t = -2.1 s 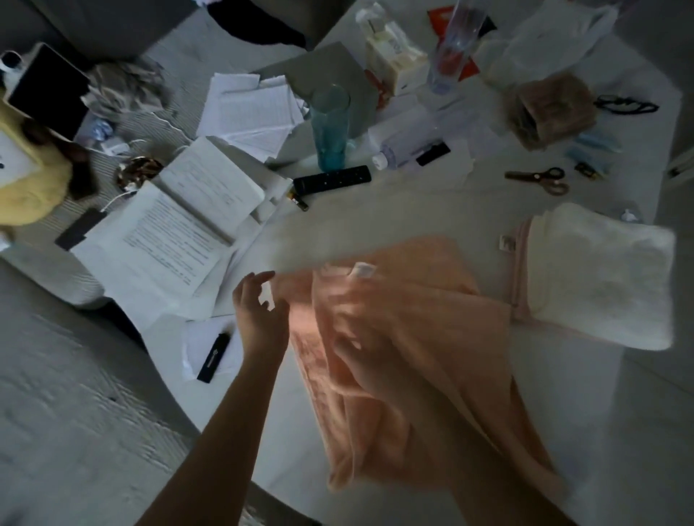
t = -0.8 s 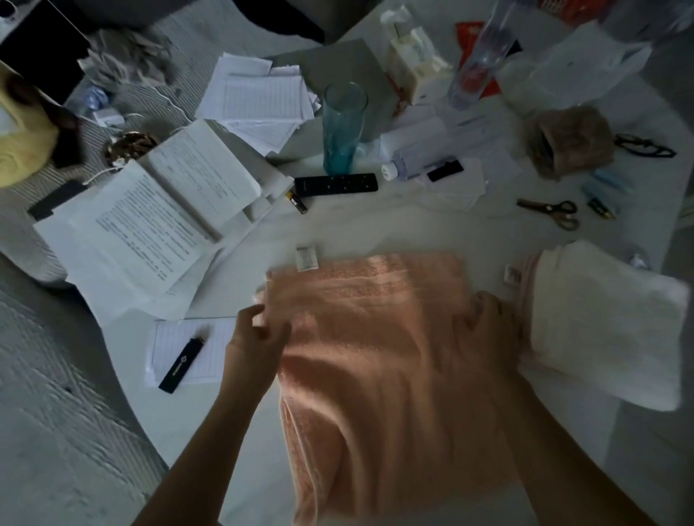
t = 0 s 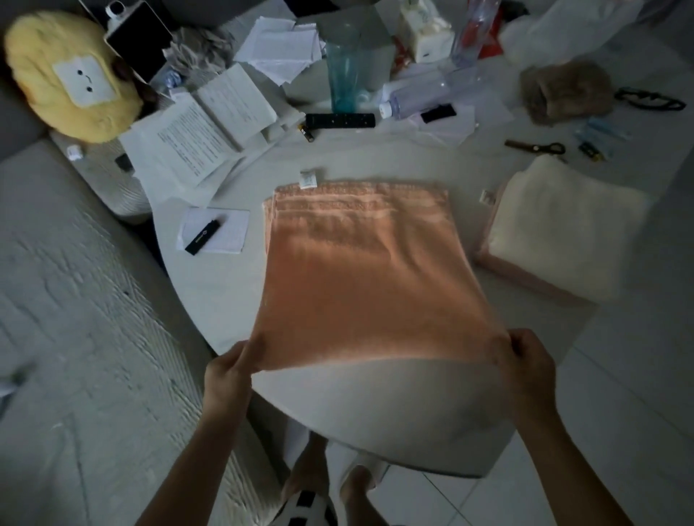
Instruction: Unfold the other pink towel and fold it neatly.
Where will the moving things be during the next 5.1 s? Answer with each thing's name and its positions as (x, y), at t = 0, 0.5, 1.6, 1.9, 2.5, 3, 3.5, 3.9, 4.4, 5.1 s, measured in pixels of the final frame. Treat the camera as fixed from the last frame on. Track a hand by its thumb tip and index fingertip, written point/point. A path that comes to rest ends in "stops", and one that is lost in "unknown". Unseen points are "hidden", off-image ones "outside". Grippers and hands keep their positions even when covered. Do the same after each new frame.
peach-pink towel: (369, 280) (369, 313) (358, 299) (359, 286) (355, 288) (352, 283) (349, 277) (337, 259) (345, 268) (357, 288)
left hand: (263, 337)/(269, 349) (276, 369)/(273, 397) (270, 205)/(261, 185) (332, 307)/(326, 273) (326, 344)/(319, 315) (315, 352)/(320, 328) (251, 220)/(249, 213) (255, 187)/(261, 179) (308, 274)/(298, 239) (356, 272)/(345, 235)
right hand: (493, 337)/(493, 347) (475, 360)/(474, 376) (404, 258)/(423, 233) (332, 258)/(336, 228) (284, 291)/(279, 255) (298, 218)/(290, 210) (273, 207)/(277, 206) (265, 169)/(273, 176) (307, 229)/(297, 206) (435, 199)/(435, 199)

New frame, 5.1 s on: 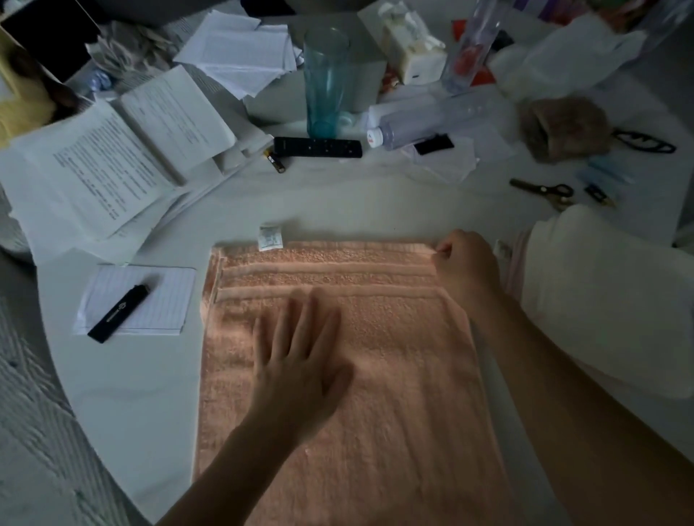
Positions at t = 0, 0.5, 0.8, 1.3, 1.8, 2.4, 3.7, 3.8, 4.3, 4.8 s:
peach-pink towel: (349, 380) (349, 369) (348, 371) (346, 380) (343, 383) (354, 423) (351, 384) (349, 379) (352, 329) (346, 330)
left hand: (350, 363)/(331, 307) (341, 378)/(322, 320) (339, 413)/(323, 356) (319, 382)/(300, 342) (232, 410)/(215, 433) (212, 489)/(192, 479) (242, 263)/(239, 243) (245, 260)/(244, 245) (205, 195)/(203, 170) (252, 205)/(256, 177)
right hand: (443, 254)/(441, 253) (425, 245)/(443, 233) (441, 252)/(447, 262) (456, 347)/(464, 363) (471, 416)/(472, 413) (498, 465)/(505, 481) (440, 266)/(435, 265) (439, 263)/(439, 266) (508, 222)/(500, 206) (438, 236)/(464, 207)

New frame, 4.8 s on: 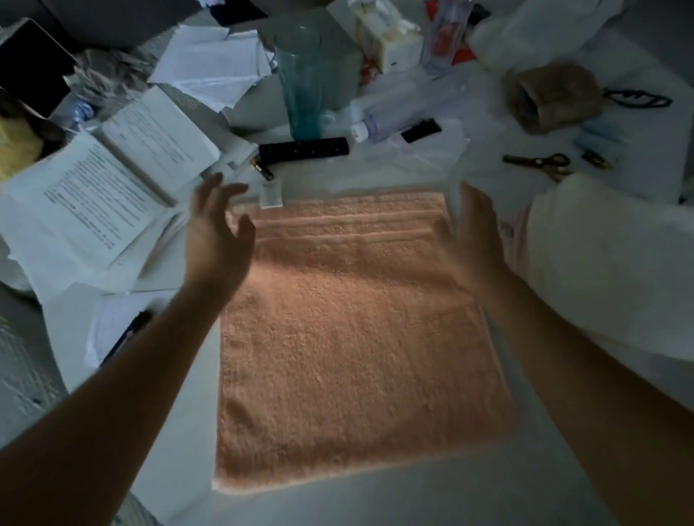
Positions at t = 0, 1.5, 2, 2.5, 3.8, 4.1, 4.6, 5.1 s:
peach-pink towel: (356, 331) (384, 444) (385, 452) (390, 451) (375, 430) (368, 415) (373, 417) (375, 420)
left hand: (245, 218)/(245, 189) outside (364, 416)/(343, 360) (372, 458)/(363, 398) (362, 384)/(331, 300) (350, 337)/(325, 281) (352, 359)/(330, 307) outside
right hand: (437, 225)/(460, 191) outside (375, 430)/(374, 369) (381, 442)/(386, 379) (368, 428)/(396, 365) (375, 443)/(404, 377) (425, 455)/(445, 390) outside/(515, 525)

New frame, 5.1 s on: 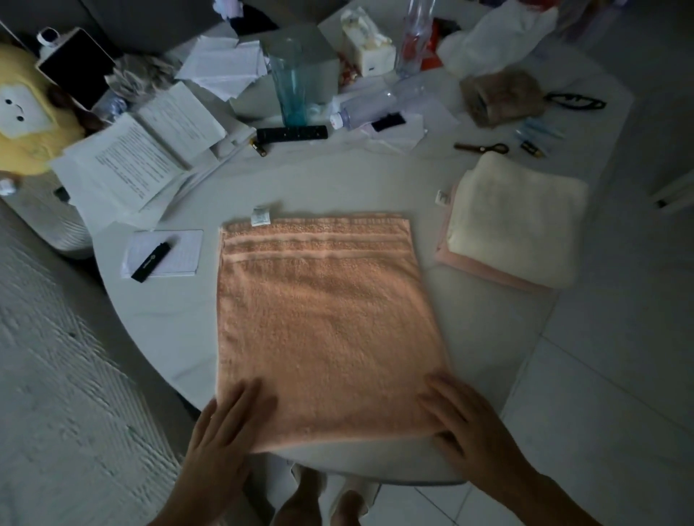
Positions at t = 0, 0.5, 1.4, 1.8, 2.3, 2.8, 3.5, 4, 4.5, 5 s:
peach-pink towel: (325, 325) (336, 365) (336, 319) (333, 315) (336, 328) (316, 323) (326, 342) (311, 395) (324, 337) (330, 333)
left hand: (267, 448)/(269, 398) (200, 481)/(222, 466) (235, 268)/(233, 264) (303, 301)/(302, 276) (293, 320)/(287, 282) (245, 304)/(241, 296) (258, 468)/(283, 421) (236, 475)/(242, 449) (295, 280)/(296, 280) (292, 274)/(282, 268)
right hand: (430, 432)/(421, 400) (454, 434)/(451, 443) (432, 289)/(435, 282) (298, 313)/(306, 280) (406, 315)/(435, 286) (419, 303)/(427, 304) (333, 503)/(330, 430) (356, 495)/(351, 470) (379, 297)/(389, 288) (384, 314)/(397, 320)

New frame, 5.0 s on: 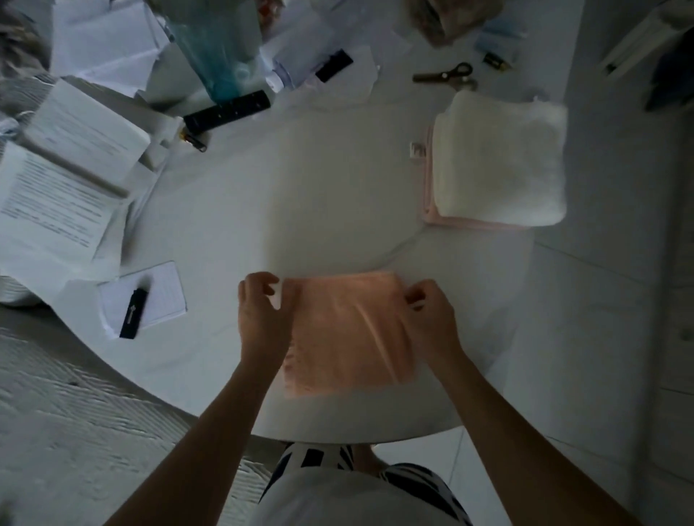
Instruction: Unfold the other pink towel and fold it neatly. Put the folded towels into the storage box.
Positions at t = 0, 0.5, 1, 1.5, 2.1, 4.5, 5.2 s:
peach-pink towel: (347, 332) (342, 336) (346, 339) (344, 340) (347, 332) outside outside
stack of folded white and pink towels: (498, 159) (498, 159) (498, 159) (498, 159) (498, 159) outside outside
left hand: (290, 286)/(277, 283) (287, 355)/(287, 368) (292, 387)/(288, 396) (286, 347)/(290, 359) (276, 297)/(279, 325) outside outside
right hand: (393, 299)/(406, 300) (405, 346)/(421, 365) (411, 372)/(418, 379) (397, 330)/(405, 343) (395, 285)/(397, 299) outside outside

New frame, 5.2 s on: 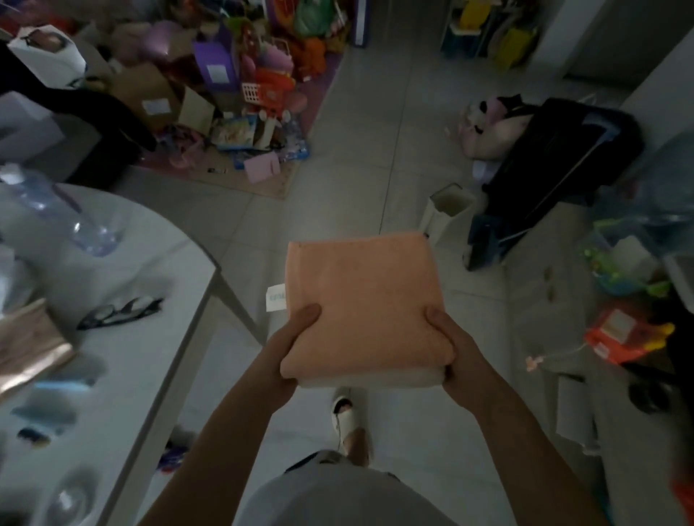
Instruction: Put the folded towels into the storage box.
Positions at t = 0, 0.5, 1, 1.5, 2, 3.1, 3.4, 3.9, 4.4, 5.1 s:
peach-pink towel: (365, 306) (312, 123) (176, 50) (21, 31) outside outside outside outside outside outside
stack of folded white and pink towels: (371, 379) (327, 164) (211, 82) (65, 56) outside outside stops
left hand: (318, 311)/(327, 311) (280, 126)/(293, 140) (154, 59)/(168, 75) outside/(17, 55) outside outside outside outside outside outside
right hand: (422, 310)/(405, 310) (350, 113)/(340, 124) (204, 33)/(196, 43) (50, 15)/(44, 25) outside outside outside outside outside (12, 145)/(20, 150)

